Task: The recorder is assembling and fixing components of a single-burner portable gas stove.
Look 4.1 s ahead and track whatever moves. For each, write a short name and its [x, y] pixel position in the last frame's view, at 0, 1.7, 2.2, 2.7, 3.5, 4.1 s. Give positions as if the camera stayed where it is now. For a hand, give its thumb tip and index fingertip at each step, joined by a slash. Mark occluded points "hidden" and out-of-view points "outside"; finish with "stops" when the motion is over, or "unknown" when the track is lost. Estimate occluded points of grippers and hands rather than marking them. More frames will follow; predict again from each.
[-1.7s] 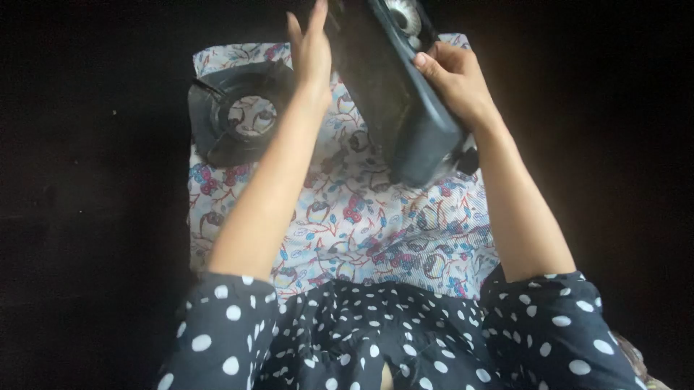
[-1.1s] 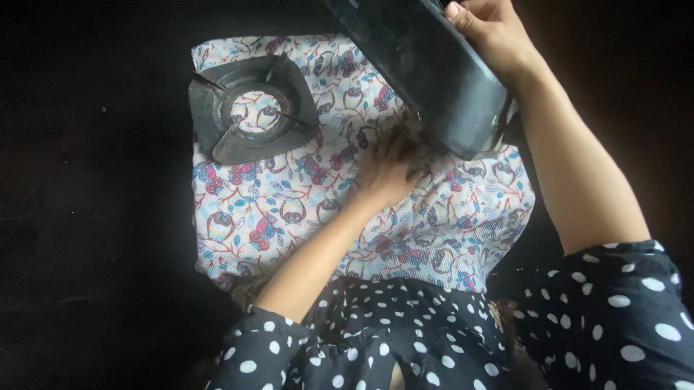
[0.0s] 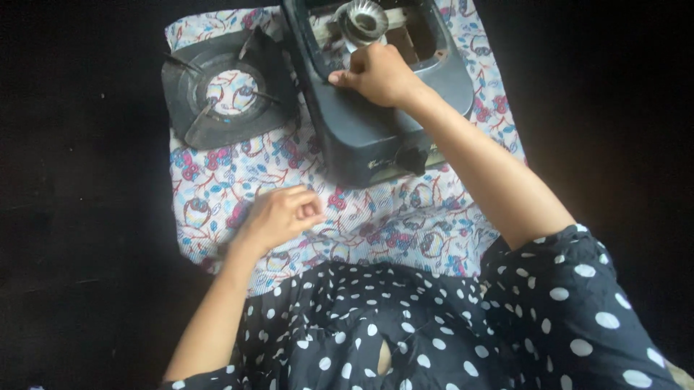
dark grey gas stove body: [380, 81] [356, 72] stops
silver metal burner with tube: [362, 27] [347, 33] stops
right hand: [333, 78]/[357, 78] [402, 22]/outside [400, 23]/outside [416, 30]/[424, 3] [448, 228]/[457, 236] [529, 162]/[543, 175]

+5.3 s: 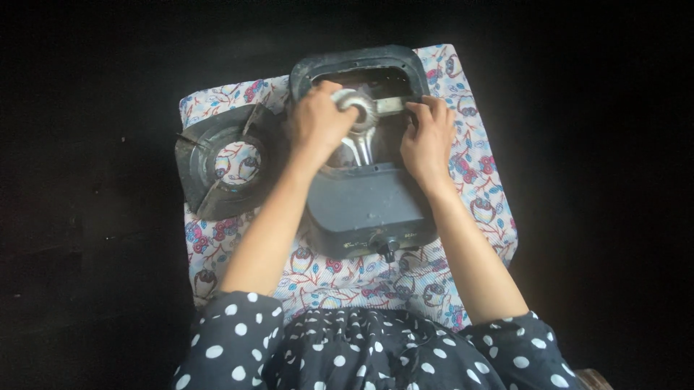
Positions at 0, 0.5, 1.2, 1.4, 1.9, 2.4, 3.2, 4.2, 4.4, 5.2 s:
dark grey gas stove body: [365, 149] [365, 149] [365, 149] [365, 149] [365, 149] [365, 149] [365, 149] [367, 130] [373, 124] [389, 115]
silver metal burner with tube: [356, 121] [336, 94] [248, 181] [253, 183] [239, 177] stops
left hand: [351, 109]/[337, 90] [309, 87]/[303, 68] [214, 165]/[209, 158] [229, 164]/[220, 155] [348, 104]/[342, 90] [348, 116]/[337, 99] [343, 107]/[331, 82] [320, 162]/[290, 122] [324, 174]/[279, 124] [326, 151]/[283, 85]
right hand: [413, 128]/[411, 105] [411, 130]/[409, 110] [411, 138]/[434, 123] [409, 137]/[436, 123] [404, 102]/[394, 84] [406, 104]/[395, 86] [408, 118]/[429, 97] [432, 149]/[457, 108] [444, 147]/[479, 108] [461, 147]/[492, 99]

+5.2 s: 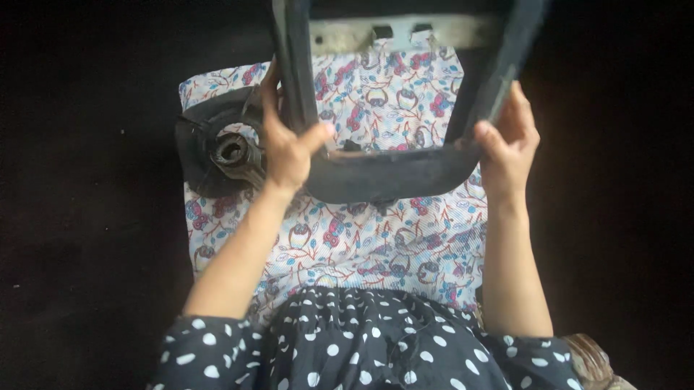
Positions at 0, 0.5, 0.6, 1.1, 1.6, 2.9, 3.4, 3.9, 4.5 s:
dark grey gas stove body: [396, 92] [392, 113] [392, 116] [413, 124] [406, 165] [387, 156] stops
left hand: [330, 129]/[285, 60] [337, 79]/[342, 86] [336, 72]/[342, 85] [350, 82]/[361, 66] [382, 109]/[392, 102] [398, 162]/[391, 129] [427, 168]/[416, 126] [390, 132]/[381, 110] [322, 123]/[301, 94]
right hand: [472, 125]/[505, 74] [456, 129]/[445, 125] [457, 130]/[442, 127] [413, 197]/[454, 164] [380, 235]/[383, 215] [464, 143]/[471, 114] [463, 136]/[475, 112] [463, 136]/[476, 112] [465, 175]/[512, 146]

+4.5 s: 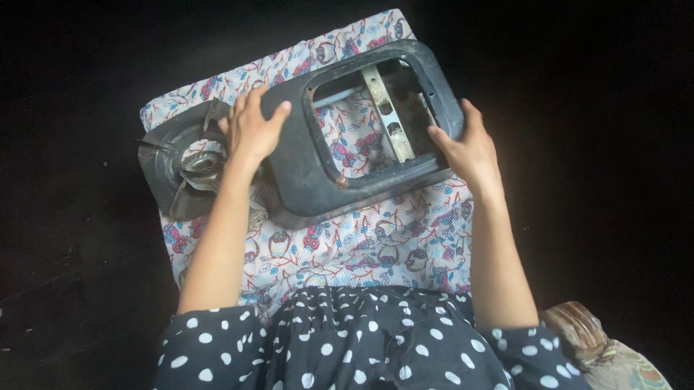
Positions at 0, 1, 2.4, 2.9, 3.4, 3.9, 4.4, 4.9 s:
dark grey gas stove body: [356, 130] [355, 101] [344, 117] [326, 92] [317, 92] [368, 114] [384, 124] [382, 120]
crumpled black plastic bag: hidden hidden hidden hidden hidden hidden [407, 173] [413, 122]
left hand: [288, 107]/[263, 84] [272, 137]/[254, 126] [303, 187]/[292, 176] [287, 181]/[283, 149] [375, 162]/[327, 99] [465, 198]/[437, 141] [385, 156]/[389, 150] [399, 126]/[391, 121]
right hand: [431, 134]/[471, 99] [443, 52]/[463, 32] [401, 145]/[420, 124] [408, 133]/[413, 109] [404, 140]/[388, 136] [465, 138]/[447, 144] [447, 156]/[446, 150] [443, 152]/[443, 139]

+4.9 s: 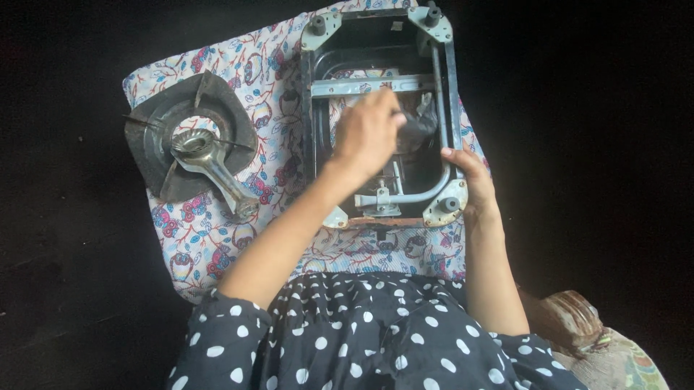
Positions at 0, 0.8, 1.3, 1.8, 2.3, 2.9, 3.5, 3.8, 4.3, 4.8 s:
dark grey gas stove body: [383, 117] [382, 114] [382, 123] [377, 124] [371, 122] [374, 96] [293, 110] [282, 134] [319, 104] [336, 113]
crumpled black plastic bag: [416, 122] [294, 155] [340, 179] [284, 156] [279, 179] [315, 172] [222, 118] [179, 158] [205, 170] [210, 171]
left hand: [400, 124]/[392, 118] [273, 144]/[273, 133] [350, 198]/[320, 178] [306, 174]/[292, 166] [311, 196]/[303, 200] [349, 180]/[352, 192] [310, 125]/[305, 106] [262, 165]/[248, 162] [263, 174]/[257, 165] [279, 176]/[281, 174]
right hand: [444, 153]/[443, 137] [445, 150]/[446, 129] [447, 155]/[445, 156] [445, 156]/[442, 154] [439, 157]/[439, 147] [403, 119]/[472, 18] [347, 143]/[358, 91] [351, 129]/[342, 136] [323, 114]/[354, 132] [331, 111]/[358, 124]

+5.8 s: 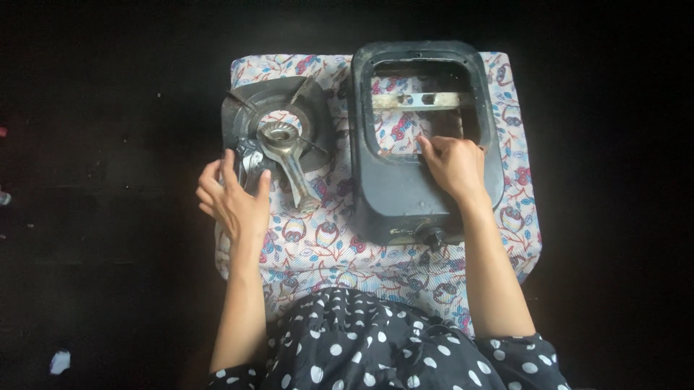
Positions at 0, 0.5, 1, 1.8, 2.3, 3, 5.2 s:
dark grey gas stove body: [426, 141] [426, 141] [426, 141] [426, 141] [426, 141] [426, 141] [588, 160]
silver metal burner with tube: [286, 152] [283, 152] [288, 145] [352, 125] [427, 116] [532, 128] [627, 126]
crumpled black plastic bag: [250, 165] [264, 221] stops
left hand: [272, 178]/[235, 157] [316, 189]/[289, 180] [317, 196]/[289, 162] [350, 197]/[343, 158] [391, 197]/[394, 175] [276, 162]/[275, 150] [255, 146]/[226, 138]
right hand: [421, 139]/[435, 156] [420, 139]/[434, 156] [419, 140]/[434, 156] [421, 145]/[434, 155] [403, 160]/[412, 135] [527, 153]/[504, 142] [638, 168]/[660, 160]

